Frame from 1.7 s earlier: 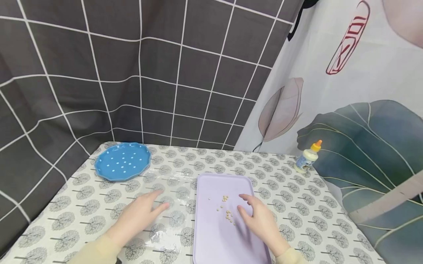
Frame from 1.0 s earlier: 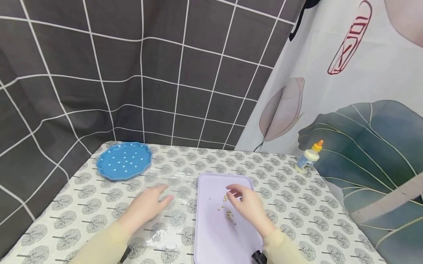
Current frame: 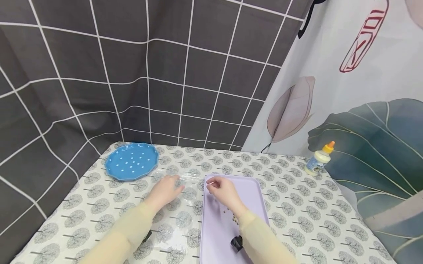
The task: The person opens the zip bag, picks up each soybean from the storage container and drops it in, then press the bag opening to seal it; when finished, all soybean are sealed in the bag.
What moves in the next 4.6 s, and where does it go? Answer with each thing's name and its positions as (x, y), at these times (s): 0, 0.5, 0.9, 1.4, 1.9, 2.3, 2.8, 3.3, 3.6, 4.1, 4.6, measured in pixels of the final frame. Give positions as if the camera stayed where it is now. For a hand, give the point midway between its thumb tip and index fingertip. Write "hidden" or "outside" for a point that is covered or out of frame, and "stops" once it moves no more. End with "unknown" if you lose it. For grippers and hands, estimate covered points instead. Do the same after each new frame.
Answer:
clear plastic zip bag: (173, 214) (173, 214) (174, 214) (174, 213) (174, 213) (173, 213) (173, 213) (175, 215) (179, 216) (183, 216) (186, 218)
left hand: (183, 182) (183, 179) (182, 175) (180, 176) (177, 172) (177, 173) (177, 171) (180, 175) (190, 180) (198, 185) (204, 190)
right hand: (210, 186) (203, 182) (199, 182) (196, 180) (197, 179) (197, 179) (200, 181) (199, 177) (198, 181) (203, 191) (208, 199)

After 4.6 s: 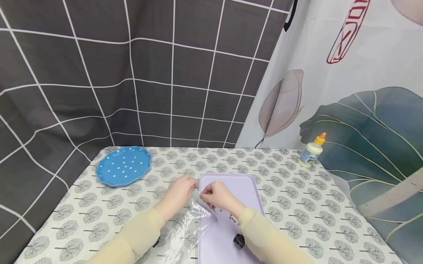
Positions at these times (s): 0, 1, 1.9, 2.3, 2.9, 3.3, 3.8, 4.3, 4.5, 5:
clear plastic zip bag: (181, 220) (180, 222) (177, 222) (176, 222) (174, 222) (173, 217) (172, 213) stops
left hand: (198, 190) (201, 194) (201, 196) (201, 198) (205, 201) (207, 200) (209, 196) (209, 202) (209, 204) (206, 206)
right hand: (203, 199) (204, 199) (202, 202) (203, 204) (206, 204) (206, 209) (207, 207) (209, 210) (210, 211) (215, 210)

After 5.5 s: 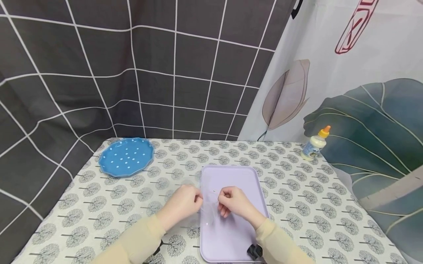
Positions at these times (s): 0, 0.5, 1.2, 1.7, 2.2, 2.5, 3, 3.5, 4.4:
clear plastic zip bag: (180, 203) (184, 204) (187, 205) (190, 205) (191, 206) (190, 206) (188, 206) stops
left hand: (203, 202) (204, 207) (197, 205) (192, 205) (192, 204) (196, 201) (198, 197) (201, 196) (196, 190)
right hand: (222, 204) (225, 204) (229, 204) (232, 206) (234, 206) (233, 206) (228, 207) (227, 209) (228, 205)

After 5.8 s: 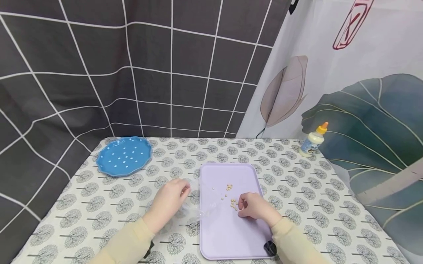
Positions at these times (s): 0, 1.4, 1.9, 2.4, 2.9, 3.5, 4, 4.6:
soybean: (239, 212) (224, 203) (218, 204) hidden hidden hidden hidden hidden
right hand: (243, 214) (227, 207) (221, 207) (221, 207) (226, 203) (234, 200) (239, 200) (240, 204)

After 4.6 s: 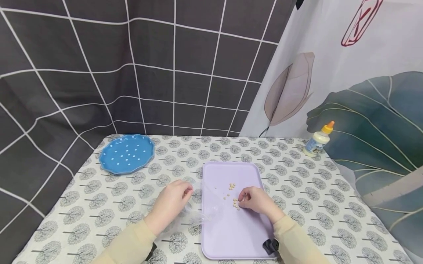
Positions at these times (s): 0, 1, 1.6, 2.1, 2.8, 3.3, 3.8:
soybean: (239, 202) (237, 201) (232, 200) (225, 201) (221, 204) hidden hidden
right hand: (242, 204) (242, 202) (235, 202) (229, 204) (225, 206) (231, 205) (237, 204)

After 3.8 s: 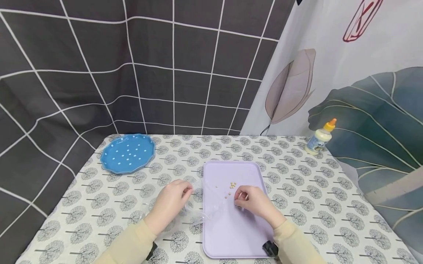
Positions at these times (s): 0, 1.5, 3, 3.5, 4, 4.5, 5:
soybean: hidden (237, 199) (228, 201) (222, 204) hidden hidden hidden
right hand: (238, 203) (242, 201) (232, 204) (226, 207) (224, 209) (229, 207) (236, 205)

